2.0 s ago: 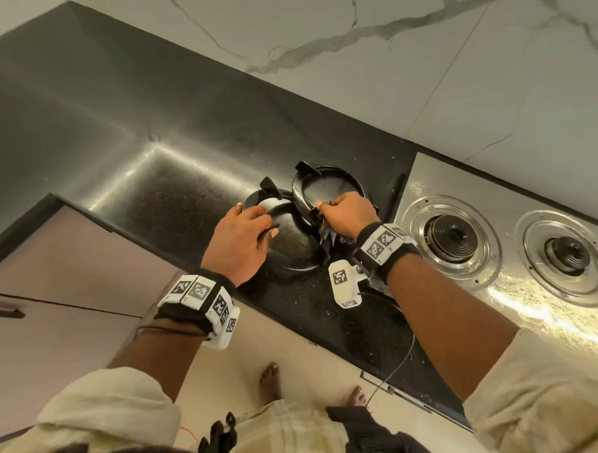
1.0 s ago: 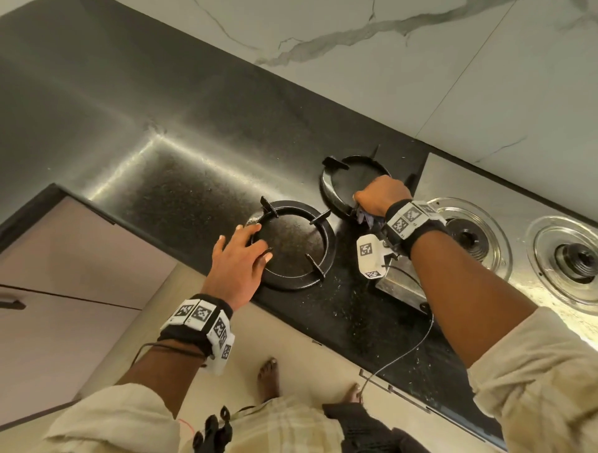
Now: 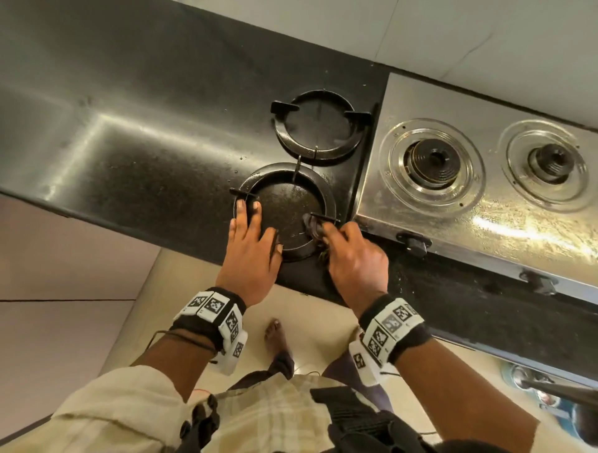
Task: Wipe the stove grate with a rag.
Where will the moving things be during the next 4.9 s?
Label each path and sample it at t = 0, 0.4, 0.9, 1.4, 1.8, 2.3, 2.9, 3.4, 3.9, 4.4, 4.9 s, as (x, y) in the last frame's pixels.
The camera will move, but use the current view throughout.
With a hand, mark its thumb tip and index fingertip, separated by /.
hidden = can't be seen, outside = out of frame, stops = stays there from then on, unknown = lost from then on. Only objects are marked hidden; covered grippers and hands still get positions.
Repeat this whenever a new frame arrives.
black round stove grate: (285, 210) (286, 208) (287, 208) (284, 213) (283, 211) (291, 214) (292, 212) (273, 205) (270, 201) stops
dark purple rag: (318, 232) (292, 256) (287, 254) (305, 229) (302, 226) (313, 232) (320, 246) (314, 233) (314, 207) (306, 240) (316, 202)
left hand: (278, 245)/(276, 242) (278, 246)/(275, 240) (279, 244)/(275, 242) (262, 233)/(267, 228) (253, 233)/(261, 217) (256, 233)/(263, 213) (258, 230)/(267, 216) (283, 221)/(272, 200) (294, 232)/(283, 226) stops
right hand: (331, 246)/(332, 226) (299, 273)/(297, 243) (295, 271)/(293, 246) (306, 234)/(312, 220) (297, 227)/(315, 230) (310, 249)/(308, 230) (325, 261)/(321, 258) (316, 237)/(318, 214) (319, 212)/(317, 200) (301, 255)/(299, 239) (323, 202)/(317, 194)

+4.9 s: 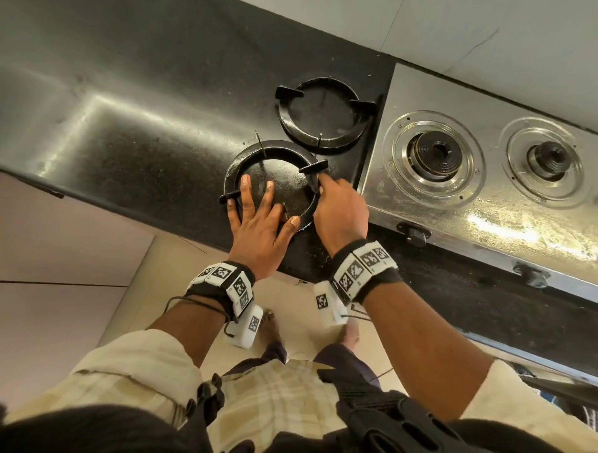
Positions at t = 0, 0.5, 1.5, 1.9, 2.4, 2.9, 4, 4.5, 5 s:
black round stove grate: (273, 187) (273, 187) (270, 185) (263, 175) (259, 168) (265, 174) (266, 191) (265, 188) (265, 185)
dark purple rag: (319, 190) (317, 207) (317, 196) (319, 189) (288, 176) (310, 177) (293, 214) (271, 245) (306, 201)
left hand: (294, 216)/(285, 216) (293, 217)/(284, 212) (266, 210)/(270, 206) (252, 198)/(251, 203) (250, 189)/(248, 193) (247, 190)/(245, 188) (268, 209)/(268, 212) (267, 208)/(273, 202) (270, 209)/(273, 207)
right hand: (326, 189)/(320, 182) (325, 211)/(324, 205) (319, 201)/(319, 197) (321, 186)/(314, 172) (291, 178)/(295, 170) (300, 156)/(307, 175) (297, 216)/(303, 211) (267, 244)/(269, 241) (311, 205)/(312, 197)

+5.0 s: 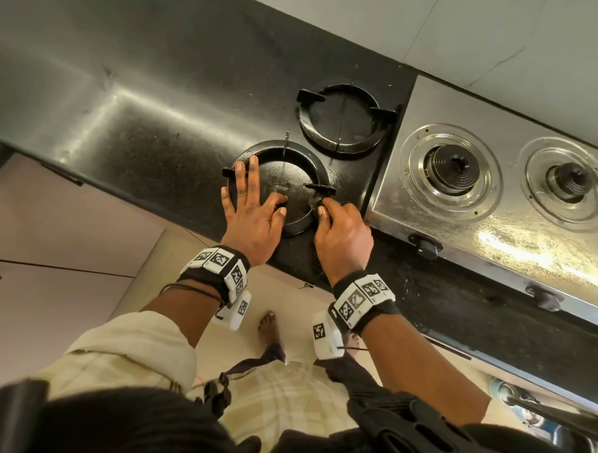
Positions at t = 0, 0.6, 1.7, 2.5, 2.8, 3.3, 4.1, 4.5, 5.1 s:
black round stove grate: (279, 187) (280, 187) (286, 192) (275, 202) (275, 200) stops
dark purple rag: (319, 205) (311, 188) hidden (306, 230) (320, 203) (322, 217) (318, 201) (305, 206) (297, 194)
left hand: (283, 211)/(286, 209) (282, 212)/(286, 208) (274, 208)/(278, 204) (286, 217)/(289, 206) (285, 215)/(288, 204) (284, 216)/(288, 206) (286, 222)/(289, 209) stops
right hand: (324, 209)/(325, 202) (311, 188)/(317, 183) (314, 191)/(319, 202) (311, 231)/(315, 225) (323, 201)/(329, 199) (325, 219)/(328, 218) (322, 199)/(326, 196) (307, 206)/(310, 204) (303, 190)/(309, 186)

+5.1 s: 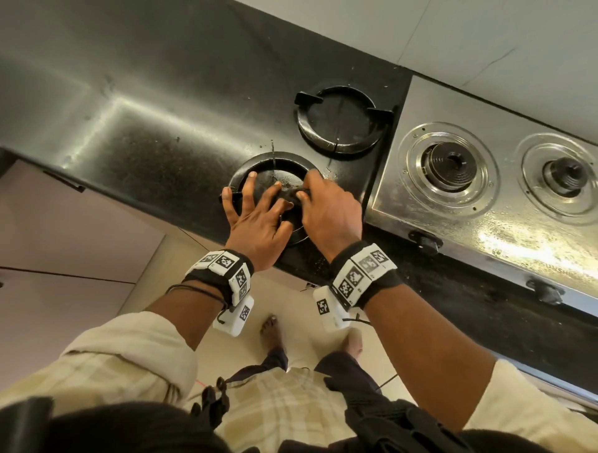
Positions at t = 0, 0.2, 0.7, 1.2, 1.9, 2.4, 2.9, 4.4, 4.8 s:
black round stove grate: (277, 197) (281, 197) (275, 190) (261, 184) (261, 183) (263, 184) (263, 184) (293, 193) (294, 193)
dark purple rag: (297, 193) (299, 193) (333, 207) (312, 227) (306, 186) (300, 197) (275, 233) (323, 224) (307, 212)
left hand: (286, 222)/(290, 208) (286, 221)/(292, 209) (266, 215)/(272, 185) (260, 190)/(240, 165) (269, 204)/(268, 196) (270, 206)/(269, 195) (271, 208)/(268, 196) (294, 223)/(276, 199) (300, 227)/(277, 194)
right hand: (304, 190)/(309, 186) (308, 190)/(315, 184) (331, 184)/(328, 183) (305, 214)/(303, 211) (306, 182)/(308, 181) (301, 201)/(302, 195) (278, 232)/(274, 229) (320, 184)/(312, 208) (311, 213)/(303, 199)

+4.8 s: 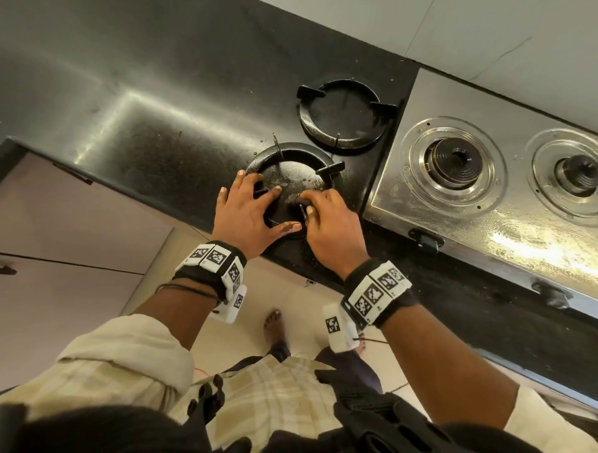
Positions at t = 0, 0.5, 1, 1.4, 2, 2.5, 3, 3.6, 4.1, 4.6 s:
black round stove grate: (292, 189) (295, 193) (295, 200) (295, 199) (294, 202) (293, 203) (291, 198) (295, 179) (458, 166) outside
dark purple rag: (305, 207) (328, 201) (321, 220) (322, 221) (325, 186) (361, 235) (373, 248) (372, 251) (408, 264) hidden
left hand: (297, 222)/(277, 189) (295, 221)/(278, 189) (295, 229)/(278, 194) (295, 229)/(279, 193) (295, 233)/(279, 196) (289, 232)/(282, 210) (259, 205)/(255, 188) (255, 178)/(260, 156) (421, 163)/(421, 141) outside
right hand: (309, 208)/(301, 195) (337, 209)/(338, 190) (321, 228)/(327, 208) (321, 223)/(324, 211) (329, 191)/(332, 183) (355, 235)/(354, 218) (376, 249)/(382, 228) (356, 217)/(362, 200) (471, 209)/(472, 204) outside

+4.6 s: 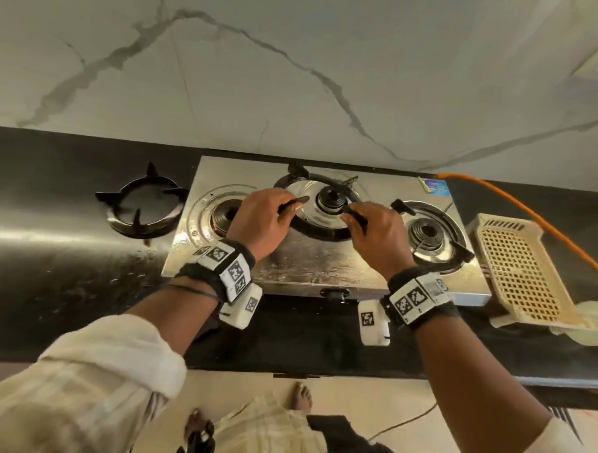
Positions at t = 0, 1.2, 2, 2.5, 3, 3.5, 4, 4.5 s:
black round stove grate: (320, 205) (371, 177) (375, 186) (346, 187) (335, 197) (333, 194) (334, 199) (333, 200)
left hand: (298, 205)/(298, 200) (342, 145)/(334, 158) (342, 156)/(332, 172) (327, 181)/(311, 186) (307, 199)/(310, 199) (311, 195)/(312, 191) (306, 194)/(306, 194) (305, 199)/(307, 199)
right hand: (346, 215)/(346, 214) (390, 156)/(397, 175) (381, 168)/(385, 173) (347, 181)/(348, 188) (363, 185)/(368, 193) (362, 202)/(362, 206) (355, 210)/(357, 215) (355, 215)/(357, 218)

